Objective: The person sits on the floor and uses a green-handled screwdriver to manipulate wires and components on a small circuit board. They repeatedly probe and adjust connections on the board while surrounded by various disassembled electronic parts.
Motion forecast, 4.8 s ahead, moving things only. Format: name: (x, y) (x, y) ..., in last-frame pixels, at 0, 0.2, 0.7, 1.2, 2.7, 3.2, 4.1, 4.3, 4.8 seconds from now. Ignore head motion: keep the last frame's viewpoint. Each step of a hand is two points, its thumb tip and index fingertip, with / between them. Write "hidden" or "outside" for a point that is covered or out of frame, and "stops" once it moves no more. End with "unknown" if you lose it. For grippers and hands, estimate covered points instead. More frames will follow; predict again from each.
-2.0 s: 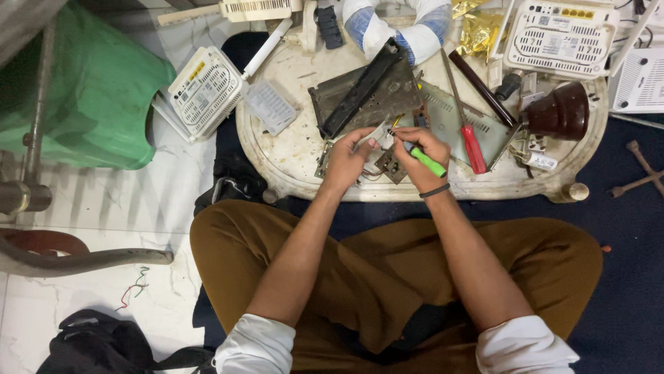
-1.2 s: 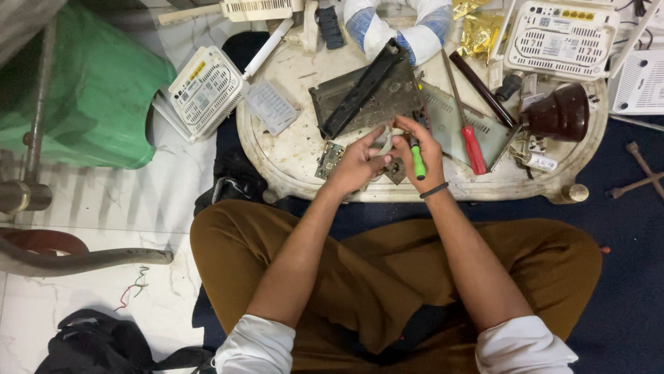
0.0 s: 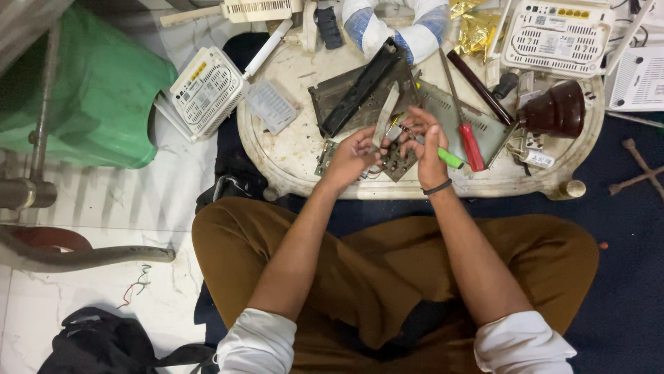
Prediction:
green-handled screwdriver: (444, 155) (442, 153) (433, 148) (426, 151) stops
right hand: (435, 124)/(413, 111) (420, 130)/(404, 122) (395, 140)/(395, 134) (390, 145)/(390, 137) (384, 147)/(386, 141) (384, 147)/(386, 141) (392, 141)/(392, 135) (389, 143)/(389, 136) (386, 146)/(389, 139)

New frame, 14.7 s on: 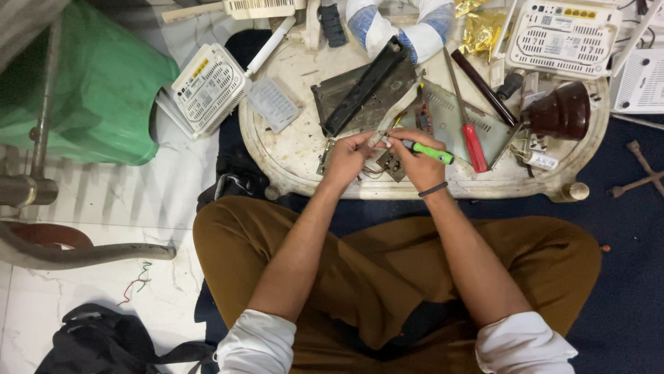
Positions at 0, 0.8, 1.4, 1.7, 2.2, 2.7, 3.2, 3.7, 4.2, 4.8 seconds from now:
green-handled screwdriver: (426, 151) (424, 152) (430, 146) (449, 138) (452, 138) (462, 132) (465, 133) (476, 131) (467, 131) (461, 132)
flat white ribbon cable: (396, 110) (398, 112) (395, 115) (366, 101) (369, 104) (376, 104) stops
left hand: (373, 144)/(381, 133) (375, 145)/(380, 132) (373, 145)/(381, 133) (355, 138)/(361, 126) (361, 138)/(367, 129) (366, 142)/(369, 136) stops
right hand: (392, 140)/(391, 133) (389, 145)/(387, 136) (394, 139)/(393, 131) (414, 125)/(415, 121) (423, 122)/(423, 119) (437, 115)/(441, 111) (441, 114)/(445, 112) (453, 112)/(457, 109) (441, 114)/(448, 111) (435, 115)/(445, 112)

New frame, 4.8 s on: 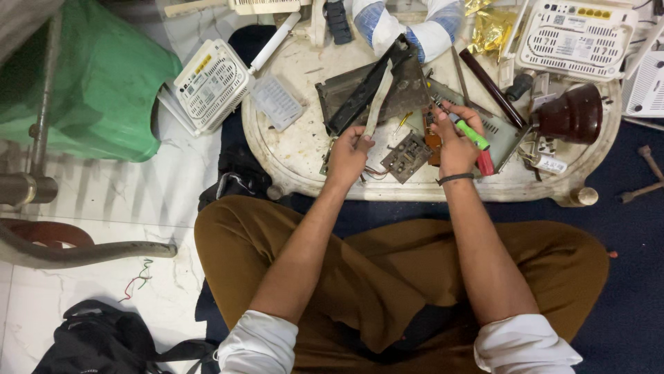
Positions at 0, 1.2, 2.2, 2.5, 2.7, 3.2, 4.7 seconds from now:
green-handled screwdriver: (467, 131) (486, 126) (475, 125) (461, 132) (457, 137) (478, 130) (456, 140)
right hand: (441, 113)/(451, 109) (457, 111)/(469, 106) (448, 112)/(459, 108) (440, 117)/(445, 111) (432, 124)/(437, 119) (449, 119)/(456, 109) (423, 141)/(424, 133)

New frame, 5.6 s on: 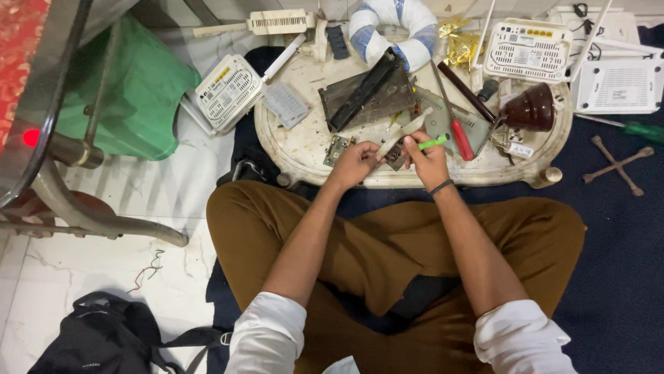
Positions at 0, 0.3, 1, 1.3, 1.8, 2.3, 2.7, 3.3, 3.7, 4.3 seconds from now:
green-handled screwdriver: (430, 143) (437, 145) (440, 148) (440, 143) (439, 133) (439, 127) (421, 131) (414, 134) (418, 133) (414, 138)
flat white ribbon cable: (403, 133) (405, 136) (396, 136) (400, 132) (396, 125) (381, 118) (381, 116) (381, 120) (373, 118) (372, 116)
left hand: (381, 158)/(383, 156) (380, 159)/(381, 154) (373, 150)/(376, 147) (383, 146)/(387, 148) (378, 134)/(388, 136) (367, 132)/(377, 133) (373, 132)/(377, 131) (369, 133)/(376, 132) (365, 136)/(372, 131) (364, 139)/(364, 134)
right hand: (408, 139)/(403, 145) (412, 138)/(409, 142) (413, 137)/(412, 141) (414, 131)/(412, 131) (417, 123)/(416, 114) (419, 119)/(415, 116) (394, 131)/(397, 123) (389, 132)/(390, 125) (392, 130)/(392, 123) (394, 133)/(396, 123)

